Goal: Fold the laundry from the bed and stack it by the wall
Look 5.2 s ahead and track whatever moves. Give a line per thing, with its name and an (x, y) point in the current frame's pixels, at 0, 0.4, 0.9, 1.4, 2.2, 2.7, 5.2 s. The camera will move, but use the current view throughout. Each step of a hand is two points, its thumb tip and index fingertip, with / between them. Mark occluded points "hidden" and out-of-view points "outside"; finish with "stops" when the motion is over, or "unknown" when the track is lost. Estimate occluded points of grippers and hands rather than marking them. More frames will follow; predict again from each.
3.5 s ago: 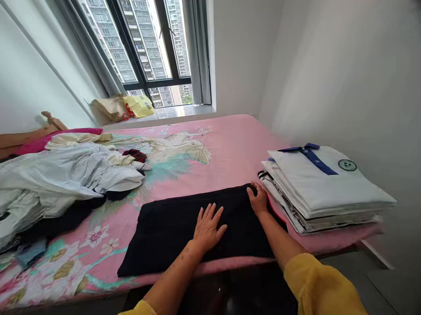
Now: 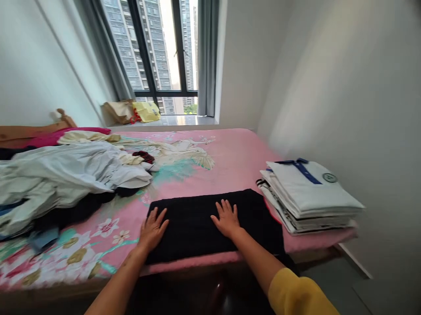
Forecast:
black cardigan with red trim: (207, 225) (213, 227) (214, 231) (221, 229) (224, 230) (223, 227) (248, 216)
left hand: (167, 220)/(165, 210) (155, 229)/(147, 223) (133, 253)/(140, 240) (142, 250)/(146, 233) (140, 233)/(144, 226) (118, 276)/(120, 272) (266, 211)/(259, 203)
right hand: (213, 216)/(218, 203) (215, 218)/(219, 206) (182, 229)/(181, 216) (168, 229)/(167, 218) stops

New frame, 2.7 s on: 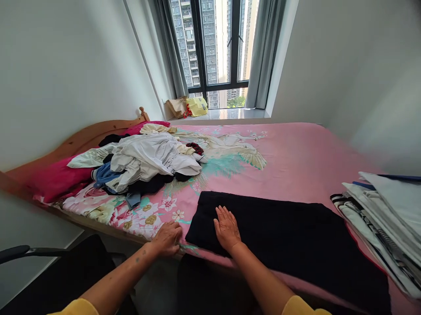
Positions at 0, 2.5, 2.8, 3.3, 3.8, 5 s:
black cardigan with red trim: (280, 236) (319, 234) (325, 235) (322, 235) (318, 236) (307, 240)
left hand: (176, 245)/(177, 242) (353, 236)/(337, 222) (349, 246)/(338, 222) unknown

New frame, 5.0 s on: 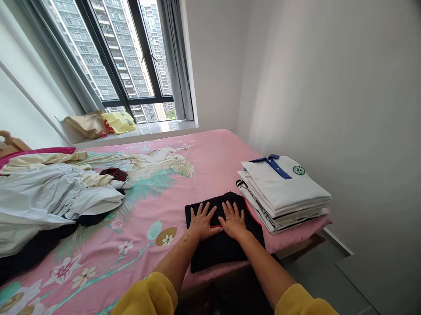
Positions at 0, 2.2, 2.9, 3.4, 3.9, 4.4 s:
black cardigan with red trim: (224, 232) (207, 230) (207, 232) stops
right hand: (220, 216)/(223, 202) (253, 250)/(252, 247) (237, 230)/(239, 234) (237, 230)/(237, 233) (236, 232)/(236, 232) (235, 228)/(236, 230)

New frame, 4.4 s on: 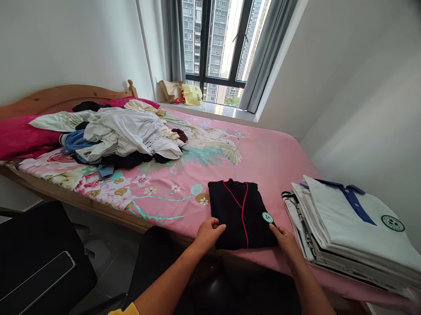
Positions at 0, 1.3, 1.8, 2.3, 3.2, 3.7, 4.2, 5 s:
left hand: (224, 226)/(221, 226) (223, 229)/(218, 233) (233, 240)/(228, 242) (231, 238)/(225, 244) (230, 240)/(225, 246) (240, 228)/(242, 213) (235, 214)/(233, 200) (239, 198)/(238, 187)
right hand: (270, 225)/(267, 227) (270, 225)/(264, 228) (274, 233)/(269, 231) (274, 234)/(272, 238) (275, 233)/(274, 232) (260, 216)/(262, 204) (241, 208)/(247, 198) (241, 196)/(244, 186)

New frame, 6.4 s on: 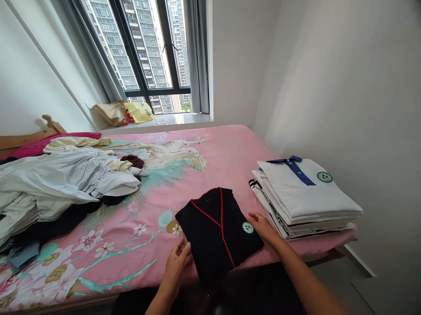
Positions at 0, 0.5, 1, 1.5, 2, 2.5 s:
black cardigan with red trim: (218, 231) (217, 230) (214, 224) (311, 157) (303, 175) (308, 176)
left hand: (189, 240)/(186, 235) (199, 231)/(197, 226) unknown
right hand: (247, 214)/(246, 213) (237, 219)/(238, 218) (239, 209)/(236, 208) (356, 141)/(345, 141) (333, 175)/(324, 173) (342, 175)/(331, 172)

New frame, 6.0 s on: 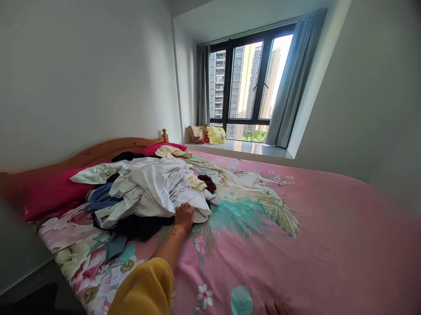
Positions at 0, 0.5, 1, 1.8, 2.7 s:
small white shirt: (159, 181) (156, 179) (193, 225) outside outside
left hand: (193, 212)/(194, 209) (170, 199)/(168, 198) unknown

